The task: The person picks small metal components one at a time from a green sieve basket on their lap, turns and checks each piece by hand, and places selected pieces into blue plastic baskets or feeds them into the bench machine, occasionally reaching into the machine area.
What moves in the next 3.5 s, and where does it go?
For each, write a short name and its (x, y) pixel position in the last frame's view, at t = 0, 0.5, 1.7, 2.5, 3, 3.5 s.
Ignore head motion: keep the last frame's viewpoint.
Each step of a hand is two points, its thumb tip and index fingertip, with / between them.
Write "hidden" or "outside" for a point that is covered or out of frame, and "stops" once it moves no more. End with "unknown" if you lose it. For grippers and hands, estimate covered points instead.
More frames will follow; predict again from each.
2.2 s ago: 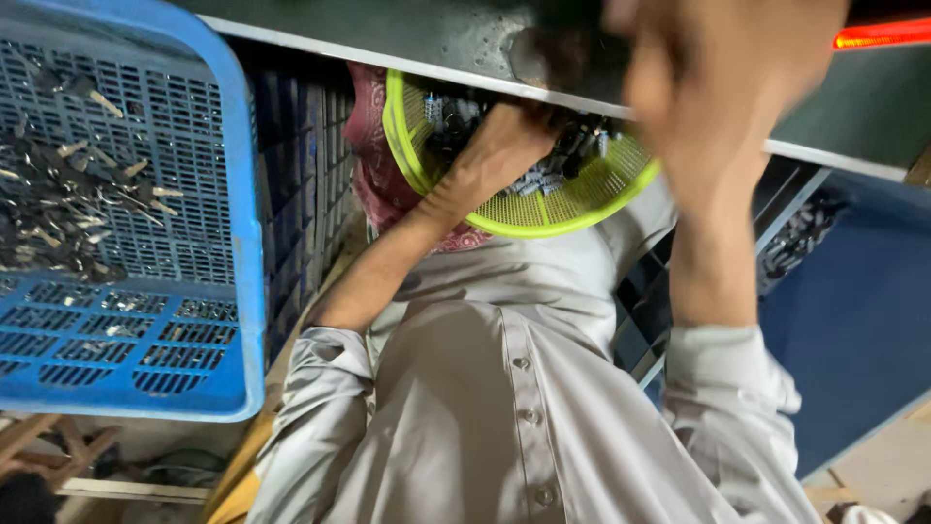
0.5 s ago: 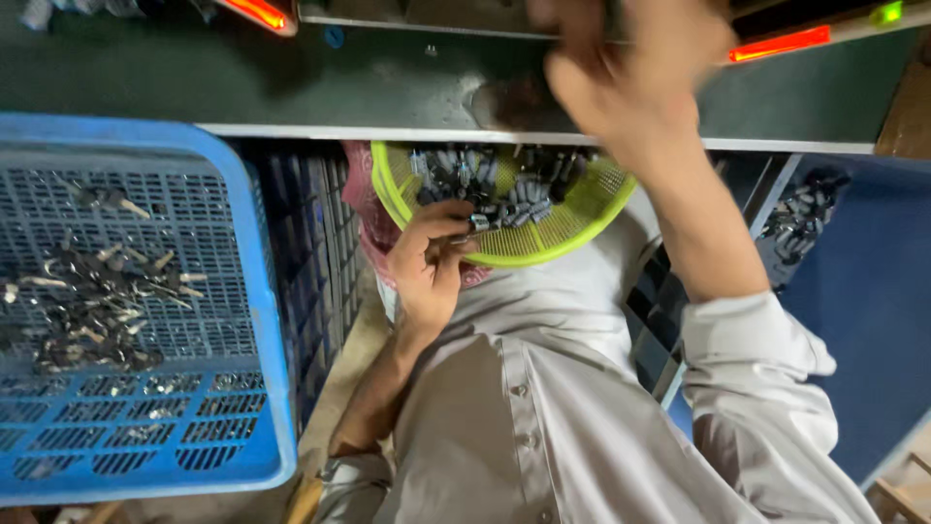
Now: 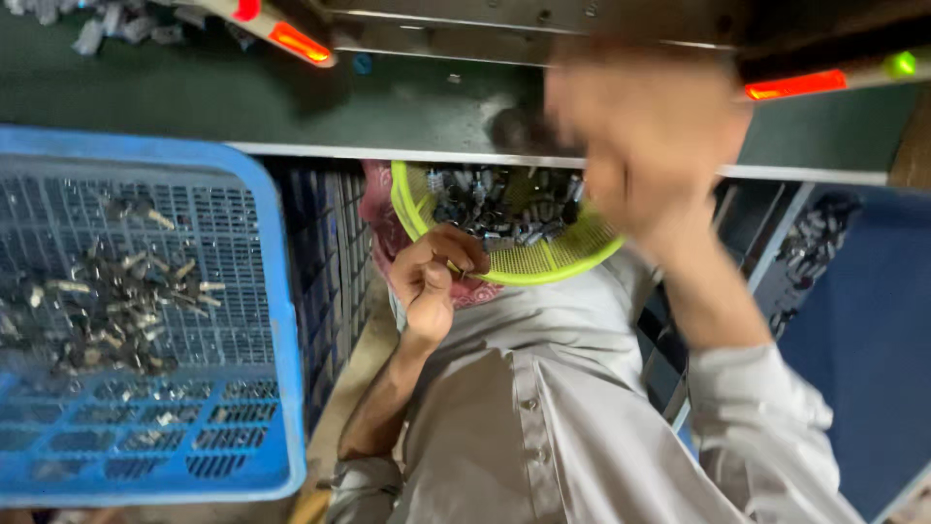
small metal lock cylinder with blue end: hidden hidden hidden (549, 244) (620, 131) hidden
left hand: (431, 269)/(465, 265) (488, 261)/(488, 246) (479, 217)/(486, 184) (526, 286)/(518, 268) (470, 286)/(460, 268) (452, 304)/(459, 305)
right hand: (587, 136)/(569, 118) (531, 246)/(542, 225) unknown

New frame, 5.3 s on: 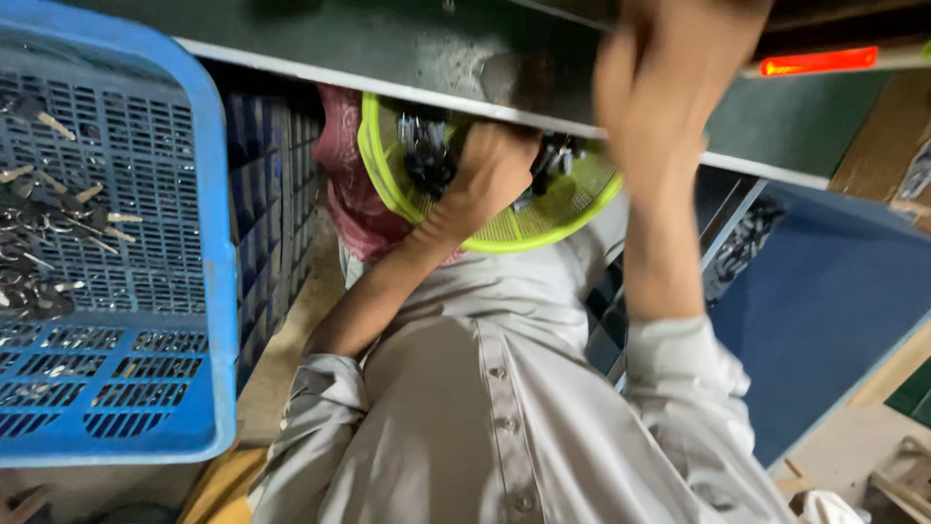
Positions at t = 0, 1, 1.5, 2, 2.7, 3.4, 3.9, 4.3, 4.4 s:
small metal lock cylinder with blue end: hidden hidden hidden hidden (507, 210) (542, 166) hidden hidden hidden
black-headed key set: hidden hidden hidden hidden (489, 218) (458, 216) hidden hidden hidden
left hand: (523, 151)/(536, 132) (495, 220)/(484, 204) (501, 198)/(491, 179) (580, 129)/(603, 93) (479, 225)/(498, 229) (472, 211)/(466, 193) (485, 214)/(492, 211) (504, 213)/(493, 213) (496, 213)/(489, 211)
right hand: (628, 29)/(623, 7) (525, 199)/(556, 189) unknown

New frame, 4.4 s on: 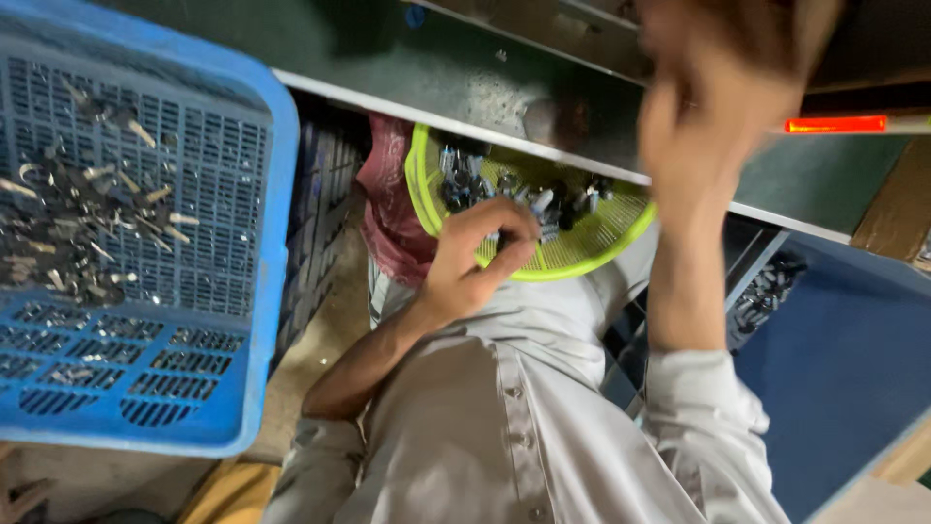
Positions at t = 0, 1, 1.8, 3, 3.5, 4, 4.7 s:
small metal lock cylinder with blue end: hidden hidden hidden hidden hidden (484, 220) (559, 216)
left hand: (530, 244)/(523, 241) (408, 296)/(421, 274) (555, 208)/(583, 176) (507, 251)/(521, 240) (486, 173)/(485, 159) (501, 222)/(515, 209) (528, 247)/(523, 236)
right hand: (669, 73)/(672, 44) (562, 211)/(577, 204) unknown

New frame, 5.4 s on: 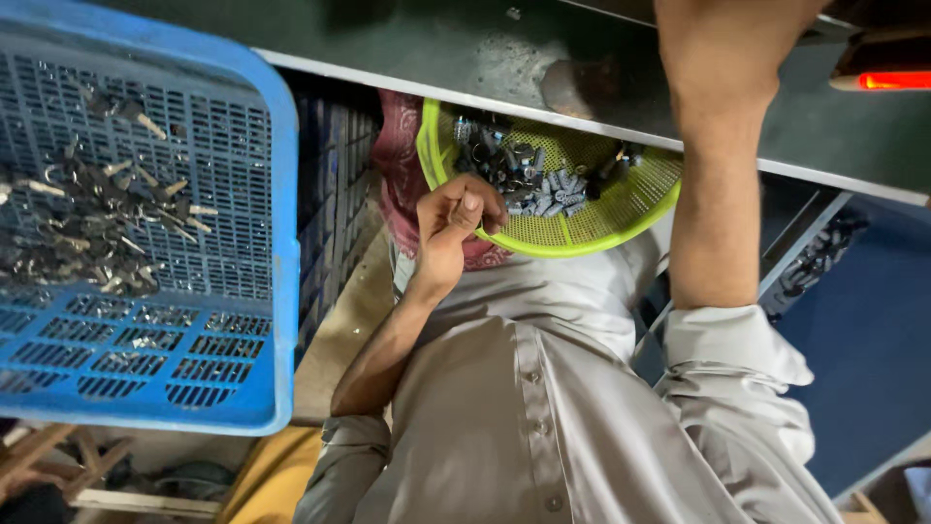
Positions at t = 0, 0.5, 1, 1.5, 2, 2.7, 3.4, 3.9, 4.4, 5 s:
small metal lock cylinder with blue end: hidden (530, 213) (556, 208) hidden hidden hidden hidden hidden hidden hidden
small metal lock cylinder with blue end: hidden hidden hidden hidden (541, 148) (576, 202) (600, 186) hidden hidden hidden
left hand: (477, 196)/(496, 212) (511, 216)/(502, 198) (536, 218)/(530, 207) (529, 142)/(529, 112) (543, 153)/(548, 134) (548, 222)/(543, 200) (513, 224)/(512, 221) (473, 234)/(501, 239) (481, 203)/(491, 208) (523, 222)/(518, 202)

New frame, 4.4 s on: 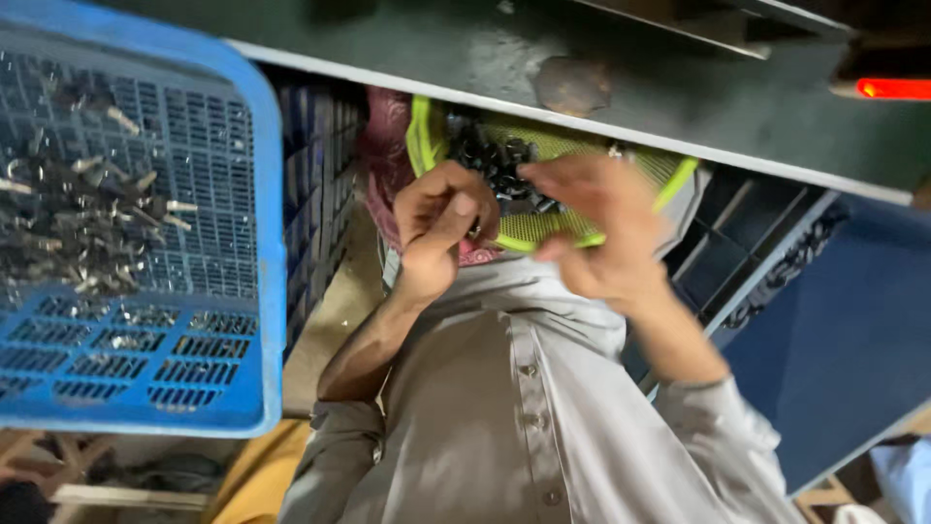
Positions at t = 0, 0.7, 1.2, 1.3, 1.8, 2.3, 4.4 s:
left hand: (470, 200)/(479, 205) (512, 219)/(507, 200) (503, 168)/(500, 144) (494, 150)/(486, 119) (496, 154)/(508, 136) (516, 209)/(524, 183) (480, 163)/(496, 143)
right hand: (546, 222)/(566, 193) (551, 182)/(583, 167) unknown

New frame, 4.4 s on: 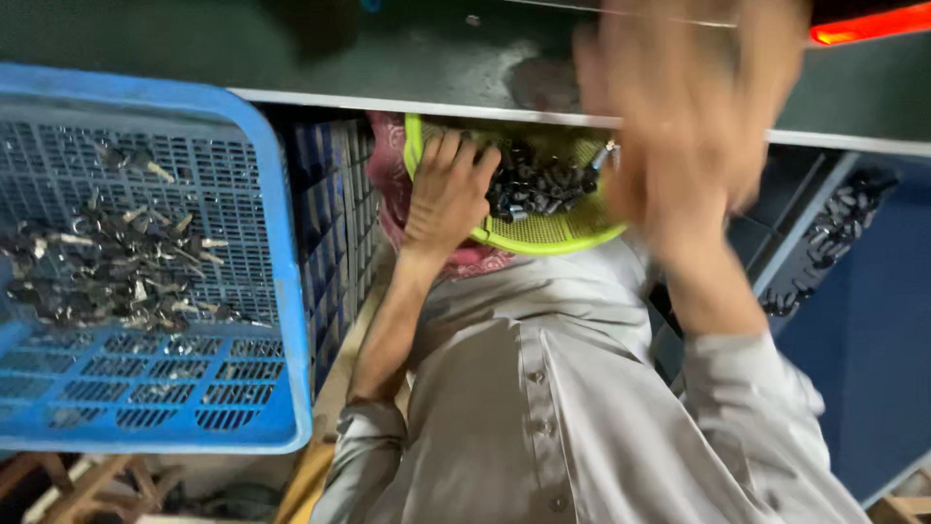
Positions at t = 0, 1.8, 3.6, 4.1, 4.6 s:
left hand: (480, 171)/(492, 150) (481, 208)/(487, 216) (483, 182)/(484, 183) (319, 202)/(409, 124) (533, 205)/(519, 170)
right hand: (587, 60)/(599, 51) (618, 95)/(621, 67) unknown

